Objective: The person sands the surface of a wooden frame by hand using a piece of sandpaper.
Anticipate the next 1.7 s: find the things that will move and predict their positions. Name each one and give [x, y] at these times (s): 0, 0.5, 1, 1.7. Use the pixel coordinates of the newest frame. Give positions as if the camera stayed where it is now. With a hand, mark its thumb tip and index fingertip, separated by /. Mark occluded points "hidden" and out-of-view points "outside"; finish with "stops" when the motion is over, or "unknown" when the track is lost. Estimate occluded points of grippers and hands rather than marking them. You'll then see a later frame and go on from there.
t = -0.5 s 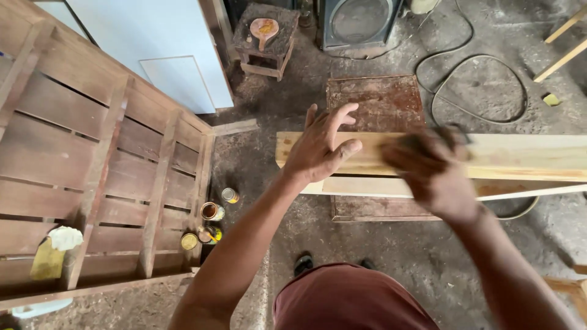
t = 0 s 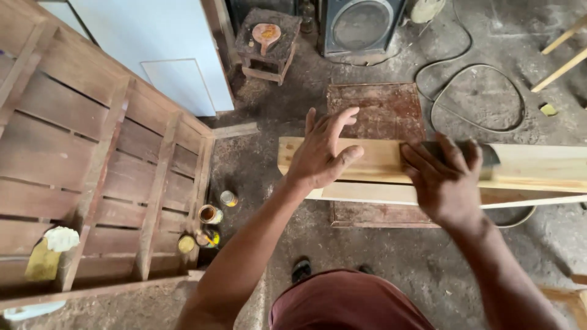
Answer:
dark piece of sandpaper: [456, 156] [427, 150] [423, 160] [582, 198]
left hand: [359, 149]/[352, 107] [363, 146]/[356, 105] [372, 147]/[351, 145] [420, 198]/[425, 144]
right hand: [394, 158]/[386, 156] [386, 158]/[377, 151] [395, 174]/[392, 151] [523, 192]/[513, 175]

